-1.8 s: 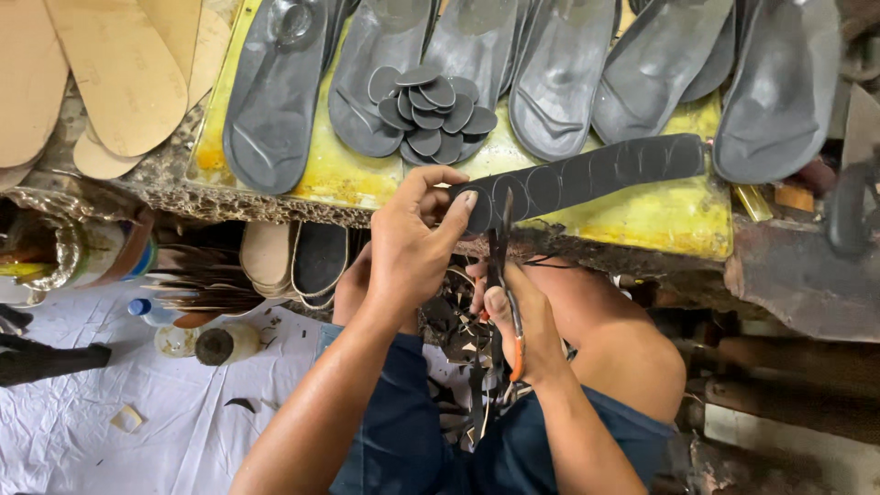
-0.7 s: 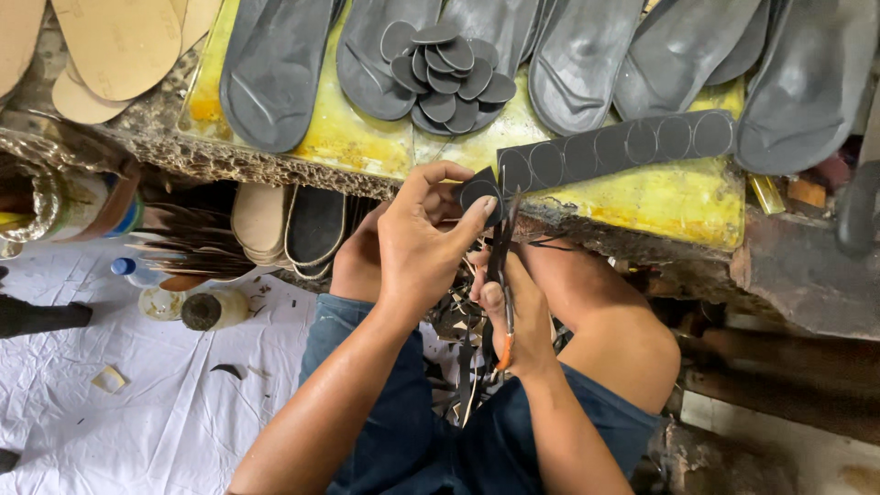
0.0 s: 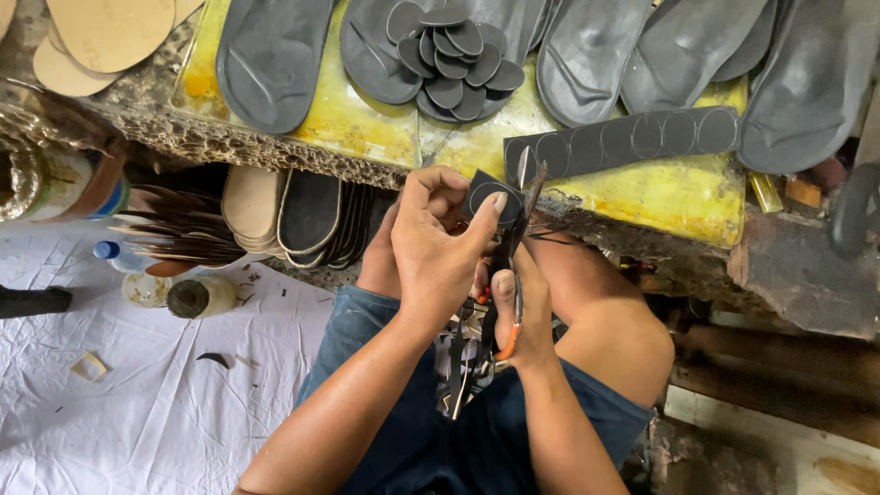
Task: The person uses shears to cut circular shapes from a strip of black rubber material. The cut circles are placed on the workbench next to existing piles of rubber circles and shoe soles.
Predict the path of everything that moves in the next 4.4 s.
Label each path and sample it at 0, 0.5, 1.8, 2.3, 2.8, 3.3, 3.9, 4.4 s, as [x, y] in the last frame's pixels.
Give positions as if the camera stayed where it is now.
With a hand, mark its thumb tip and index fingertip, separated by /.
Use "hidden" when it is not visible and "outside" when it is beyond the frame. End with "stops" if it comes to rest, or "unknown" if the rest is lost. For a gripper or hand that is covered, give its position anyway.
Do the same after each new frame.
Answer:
black rubber circle: [494, 202] [488, 196] [484, 198] [491, 211] [492, 220] [487, 224] [481, 226] [479, 218]
left hand: [497, 198]/[465, 187] [495, 197]/[469, 175] [489, 206]/[476, 171] [499, 221]/[494, 181] [489, 228]/[480, 187] [488, 229]/[490, 186] [489, 227]/[484, 195] [483, 222]/[475, 181]
right hand: [495, 266]/[473, 253] [491, 275]/[474, 272] [492, 288]/[473, 289] [495, 285]/[474, 280] [493, 288]/[473, 277] [492, 286]/[472, 280] [485, 291]/[468, 288] [487, 297]/[468, 280]

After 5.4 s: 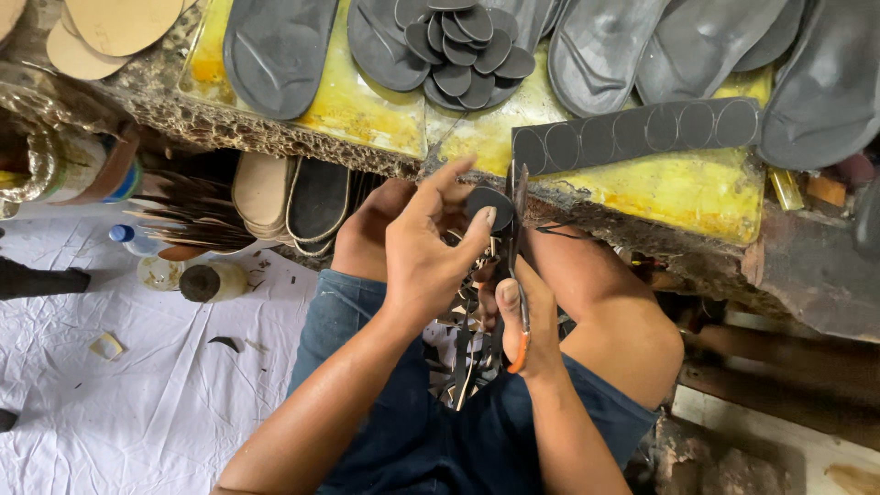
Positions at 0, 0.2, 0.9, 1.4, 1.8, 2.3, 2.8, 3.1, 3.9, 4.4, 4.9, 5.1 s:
orange-handled metal shears: [514, 261] [509, 265] [512, 272] [508, 271] [504, 265] [509, 267] [508, 274] [505, 277] [558, 325] [582, 324] [661, 276] [599, 281]
black rubber circle: [488, 210] [485, 213] [488, 211] [485, 206] [482, 208] [489, 218] [481, 220] [477, 221] [459, 263] [457, 122] [492, 30] [480, 27]
left hand: [488, 214]/[470, 168] [489, 218]/[466, 176] [491, 215]/[488, 173] [486, 214]/[485, 174] [486, 208]/[477, 179] [495, 220]/[488, 194] [488, 220]/[486, 191] [480, 221]/[474, 191] [463, 275]/[460, 235] [457, 117]/[452, 95] [508, 44]/[503, 22] [530, 179]/[515, 122]
right hand: [496, 284]/[474, 280] [493, 285]/[472, 284] [495, 293]/[477, 284] [491, 295]/[475, 292] [487, 287]/[473, 287] [493, 290]/[476, 276] [488, 293]/[474, 290] [492, 297]/[477, 296] [534, 332]/[509, 329] [561, 330]/[537, 332] [635, 290]/[604, 289] [583, 288]/[559, 291]

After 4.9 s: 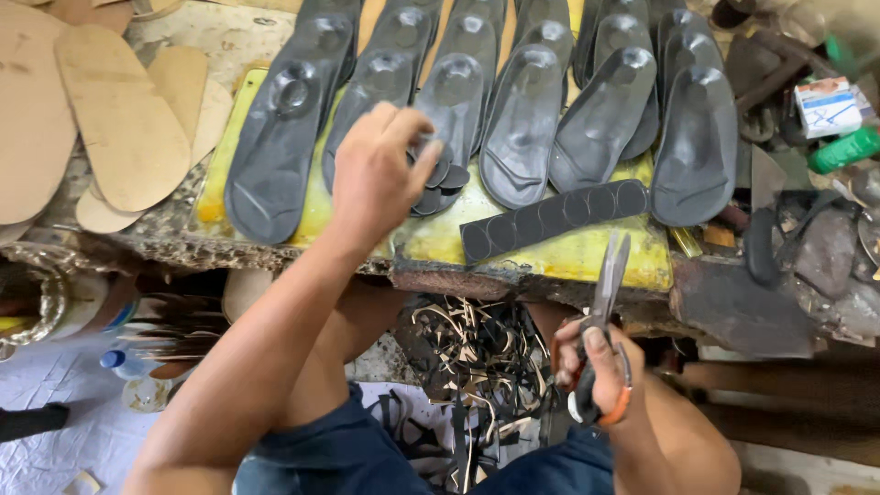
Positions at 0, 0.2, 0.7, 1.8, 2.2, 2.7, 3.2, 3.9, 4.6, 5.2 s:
orange-handled metal shears: [600, 322] [553, 333] [488, 360] [490, 305] [471, 295] [482, 297] [483, 297] [477, 305] [479, 307] [484, 297]
black rubber strip with traced circles: [554, 217] [554, 216] [530, 208] [529, 219] [537, 217] stops
left hand: [441, 161]/[434, 147] [477, 256]/[458, 214] [454, 230]/[454, 207] [432, 239]/[435, 202] [456, 239]/[438, 219] [462, 253]/[442, 236] [462, 255]/[448, 233] [457, 253]/[454, 223] [453, 260]/[446, 218] [462, 263]/[457, 224]
right hand: [580, 336]/[558, 339] [540, 341]/[522, 347] [483, 371]/[464, 360] [467, 316]/[456, 323] [453, 303]/[443, 294] [469, 312]/[457, 305] [465, 314]/[456, 308] [459, 326]/[450, 322] [467, 329]/[456, 326] [470, 315]/[459, 319]

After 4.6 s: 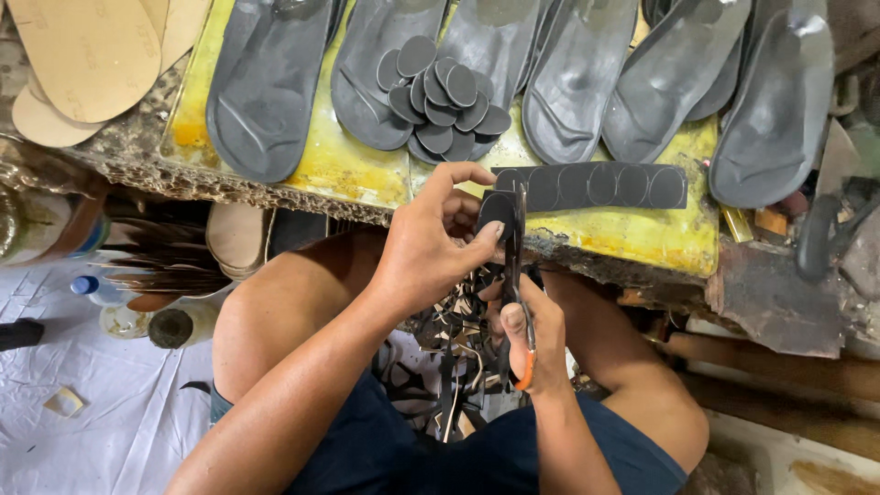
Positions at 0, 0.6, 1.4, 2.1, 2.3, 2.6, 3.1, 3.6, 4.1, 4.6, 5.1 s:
orange-handled metal shears: [514, 282] [521, 271] [528, 270] [532, 277] [527, 278] [521, 281] [525, 278] [521, 289] [526, 280] stops
black rubber circle: [498, 216] [506, 219] [510, 227] [505, 223] [501, 218] [502, 214] [502, 217] [496, 219] [508, 221] [508, 221] [512, 232]
left hand: [495, 228]/[493, 178] [506, 233]/[505, 186] [508, 236]/[510, 198] [499, 230]/[505, 189] [491, 223]/[489, 189] [491, 216]/[484, 178] [495, 219]/[495, 186] [491, 217]/[502, 188] [503, 228]/[506, 194] [510, 228]/[510, 194] [513, 240]/[520, 203]
right hand: [503, 309]/[482, 298] [508, 293]/[487, 291] [515, 287]/[494, 292] [519, 302]/[498, 296] [516, 303]/[495, 298] [514, 300]/[487, 299] [515, 301]/[489, 296] [511, 310]/[492, 312] [516, 301]/[491, 296] [513, 301]/[497, 310] [521, 301]/[500, 308]

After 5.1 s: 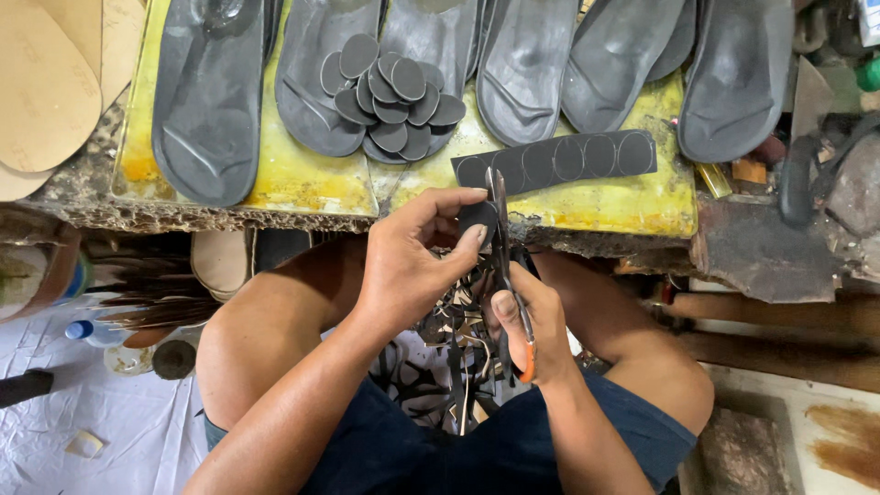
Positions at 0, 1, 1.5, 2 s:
orange-handled metal shears: [503, 272] [510, 284] [526, 288] [519, 301]
black rubber circle: [477, 223] [469, 221] [370, 114] [378, 119]
left hand: [477, 231]/[478, 193] [460, 227]/[460, 195] [378, 92]/[383, 85] [482, 190]/[477, 158]
right hand: [492, 292]/[477, 301] [500, 305]/[490, 316] [519, 305]/[493, 303] [506, 316]/[486, 315]

